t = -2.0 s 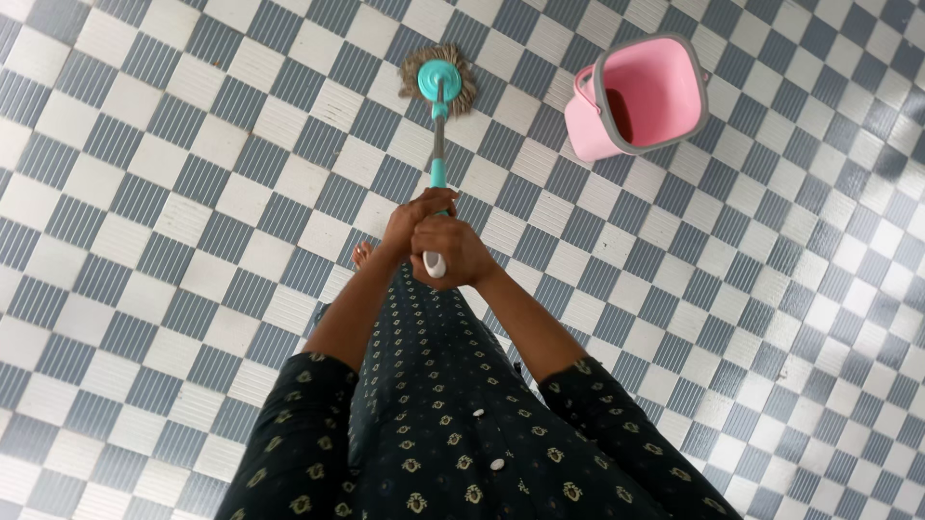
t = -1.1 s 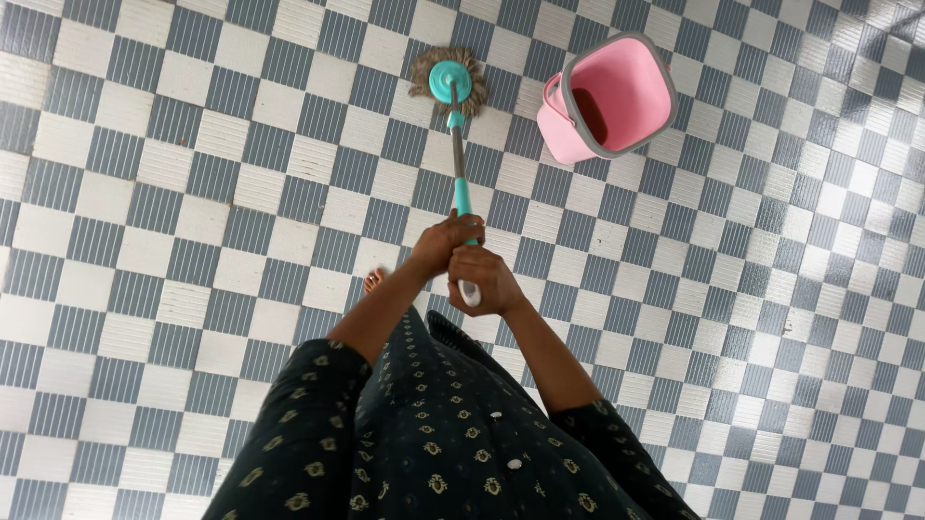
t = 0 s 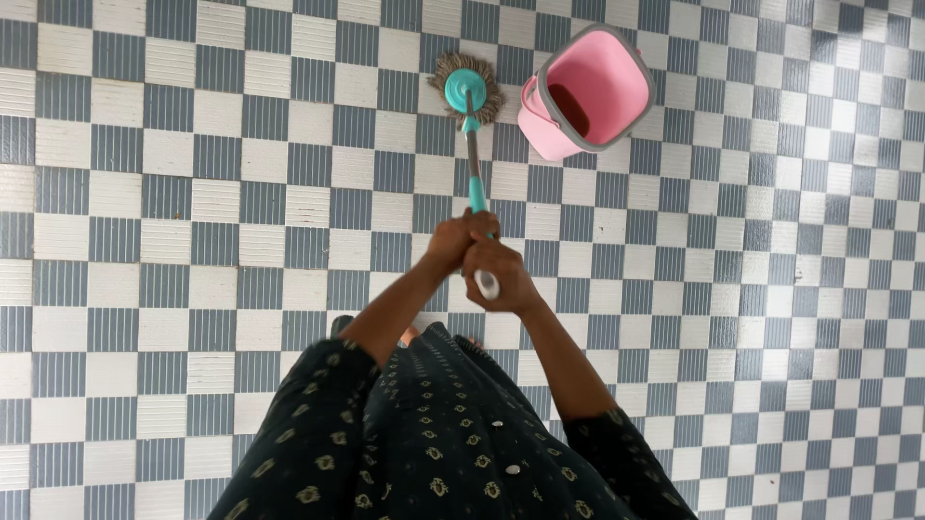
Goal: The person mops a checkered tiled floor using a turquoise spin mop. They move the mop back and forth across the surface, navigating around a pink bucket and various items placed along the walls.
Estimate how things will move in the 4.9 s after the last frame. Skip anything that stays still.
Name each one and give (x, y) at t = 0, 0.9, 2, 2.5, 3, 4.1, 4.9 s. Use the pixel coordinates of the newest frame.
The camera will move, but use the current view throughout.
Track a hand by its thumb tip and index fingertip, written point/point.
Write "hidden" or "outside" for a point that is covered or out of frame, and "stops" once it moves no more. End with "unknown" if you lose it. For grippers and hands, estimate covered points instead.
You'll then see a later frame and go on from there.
turquoise spin mop: (476, 178) (471, 122) (456, 89) (393, 85) (405, 149) (357, 197) (354, 236)
left hand: (488, 235)/(491, 233) (495, 184)/(496, 164) (498, 152)/(498, 137) (432, 135)/(421, 116) (467, 198)/(469, 180) (431, 210)/(416, 191) (441, 230)/(431, 216)
right hand: (467, 280)/(472, 282) (483, 221)/(489, 219) (519, 187)/(520, 178) (461, 169)/(460, 158) (512, 231)/(506, 224) (468, 246)/(466, 234) (479, 265)/(470, 250)

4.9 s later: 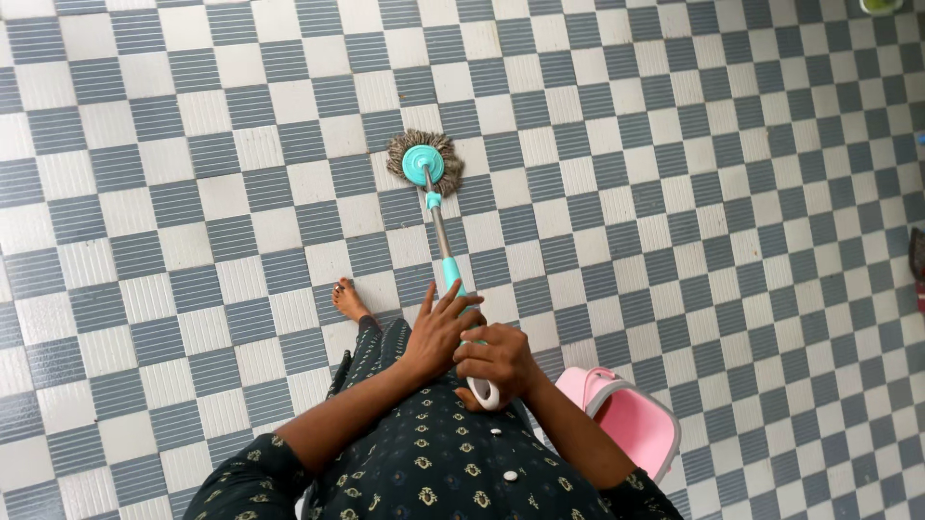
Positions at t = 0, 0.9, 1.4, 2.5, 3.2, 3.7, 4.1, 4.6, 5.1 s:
turquoise spin mop: (447, 257) (402, 241) (350, 166) (269, 140) (208, 144) (181, 198) (142, 145) (104, 171) (46, 90)
left hand: (469, 331)/(480, 319) (456, 305)/(457, 293) (403, 217)/(405, 211) (354, 188)/(354, 177) (295, 178)/(294, 173) (282, 221)/(282, 217) (243, 159)/(245, 161) (214, 184)/(213, 169) (157, 102)/(162, 103)
right hand: (456, 383)/(468, 370) (458, 348)/(457, 342) (393, 257)/(388, 247) (332, 223)/(320, 218) (275, 222)/(265, 214) (258, 270)/(247, 263) (211, 220)/(204, 202) (166, 228)/(166, 218) (122, 131)/(118, 125)

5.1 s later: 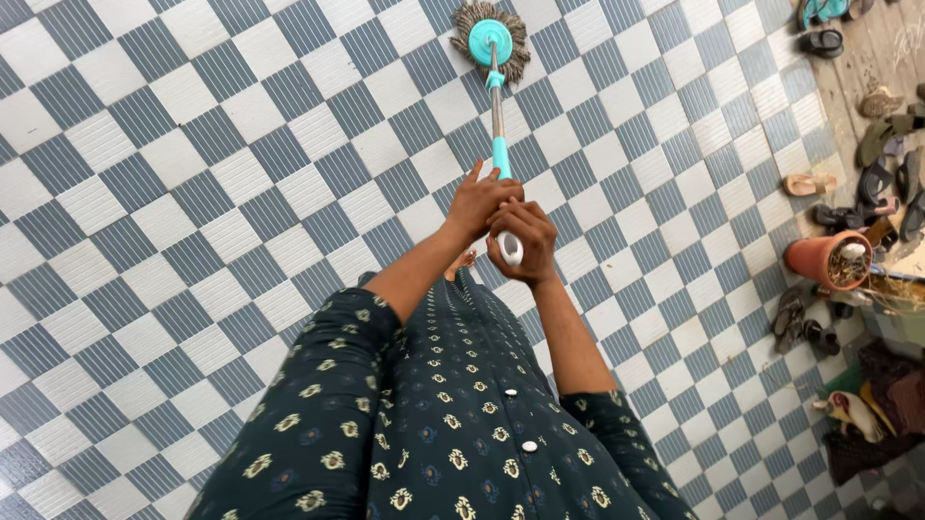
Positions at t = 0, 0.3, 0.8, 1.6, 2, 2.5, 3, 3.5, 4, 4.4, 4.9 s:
turquoise spin mop: (499, 139) (498, 184) (499, 78) (448, 84) (425, 50) (383, 1) (346, 12) outside (263, 19) outside outside
left hand: (517, 197)/(516, 197) (521, 255)/(524, 246) (516, 140)/(520, 130) (477, 150)/(485, 138) (477, 131)/(473, 112) (448, 60)/(448, 57) (421, 108)/(427, 85) (371, 44)/(369, 33) (354, 85)/(352, 76) (333, 49)/(332, 41) outside
right hand: (491, 234)/(496, 234) (507, 303)/(518, 299) (505, 171)/(516, 161) (466, 189)/(470, 178) (461, 166)/(459, 149) (431, 84)/(436, 79) (407, 123)/(408, 106) (349, 73)/(349, 64) (341, 124)/(335, 111) (321, 84)/(314, 71) (318, 4)/outside

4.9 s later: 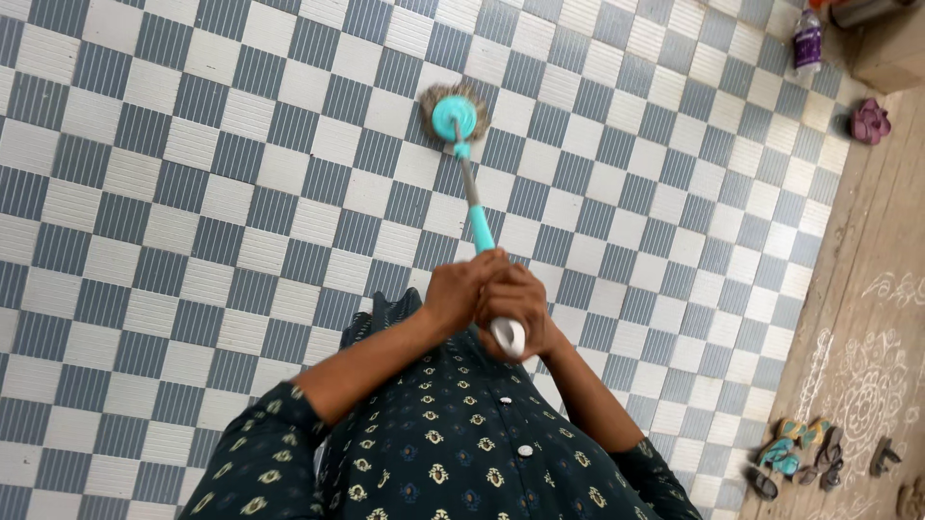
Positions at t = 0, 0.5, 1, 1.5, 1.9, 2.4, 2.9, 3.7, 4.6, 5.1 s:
turquoise spin mop: (476, 208) (479, 160) (476, 174) (452, 123) (448, 152) (394, 99) (369, 109) (300, 45) (271, 55) (230, 55)
left hand: (495, 279)/(504, 262) (509, 211)/(511, 205) (512, 238)/(513, 232) (490, 164)/(494, 160) (494, 197)/(490, 198) (435, 146)/(440, 135) (431, 171)/(433, 158) (368, 115)/(369, 99) (348, 109)/(346, 102) (299, 103)/(299, 88)
right hand: (484, 329)/(489, 323) (496, 250)/(502, 243) (506, 285)/(510, 274) (490, 209)/(488, 200) (493, 252)/(490, 241) (438, 188)/(434, 181) (418, 217)/(422, 203) (364, 150)/(362, 140) (342, 158)/(343, 144) (289, 140)/(279, 126)

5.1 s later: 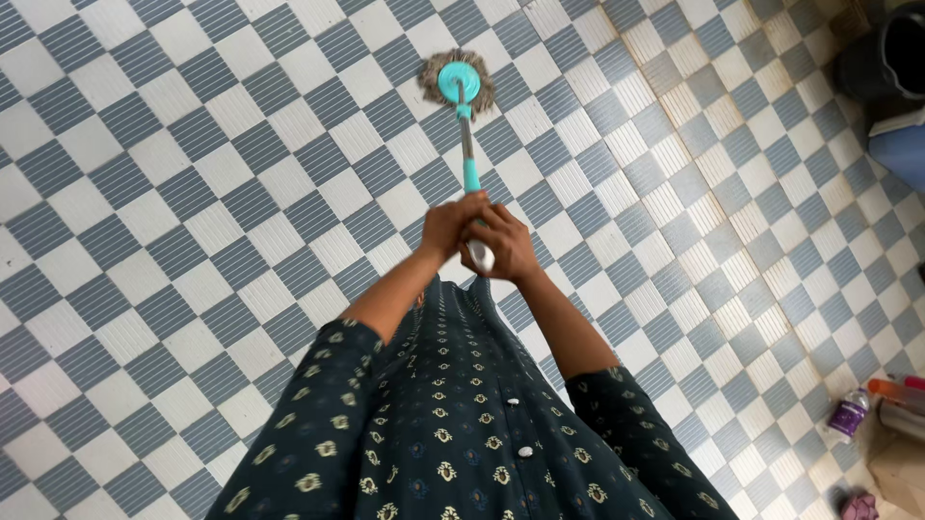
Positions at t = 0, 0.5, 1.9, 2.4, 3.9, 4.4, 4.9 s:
turquoise spin mop: (470, 160) (452, 212) (526, 173) (568, 232) (661, 253) (663, 292) (689, 303)
left hand: (480, 212)/(489, 203) (476, 278)/(480, 261) (511, 242)/(520, 232) (547, 319)/(551, 308) (613, 302)/(618, 305) (603, 328)/(609, 335) (623, 341)/(628, 346)
right hand: (463, 248)/(466, 237) (460, 327)/(464, 313) (487, 264)/(492, 264) (532, 311)/(535, 314) (602, 309)/(607, 314) (599, 339)/(610, 347) (615, 345)/(619, 350)

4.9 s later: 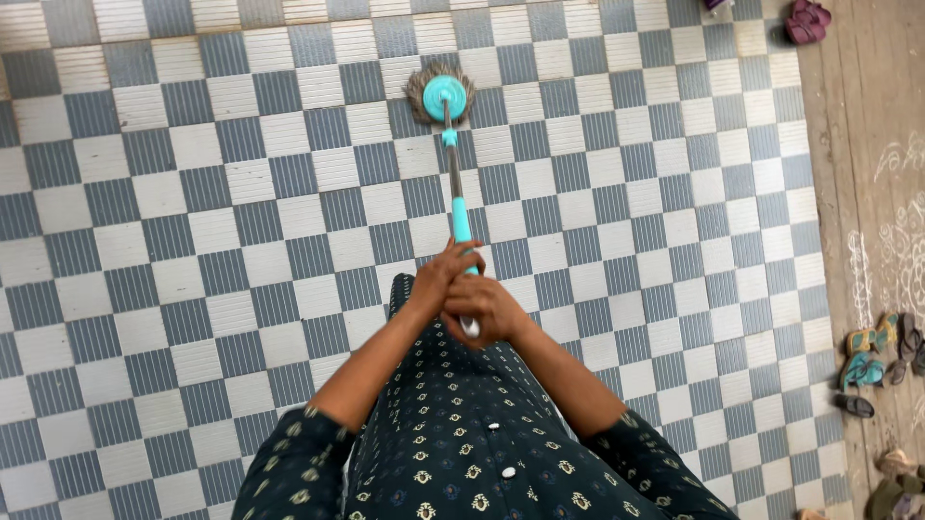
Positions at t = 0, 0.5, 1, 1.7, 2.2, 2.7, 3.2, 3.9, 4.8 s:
turquoise spin mop: (458, 199) (488, 194) (519, 204) (567, 158) (605, 222) (632, 167) (639, 188) (656, 82) (653, 46)
left hand: (471, 271)/(479, 269) (484, 260)/(496, 257) (514, 272)/(523, 273) (547, 229)/(556, 228) (578, 294)/(585, 293) (591, 225)/(606, 225) (606, 256)/(614, 252) (622, 167)/(629, 163) (620, 124)/(624, 129)
right hand: (449, 317)/(454, 318) (460, 298)/(469, 298) (490, 317)/(497, 318) (535, 243)/(537, 240) (565, 316)/(578, 319) (580, 241)/(589, 243) (590, 270)/(608, 275) (618, 161)/(637, 168) (620, 105)/(626, 98)

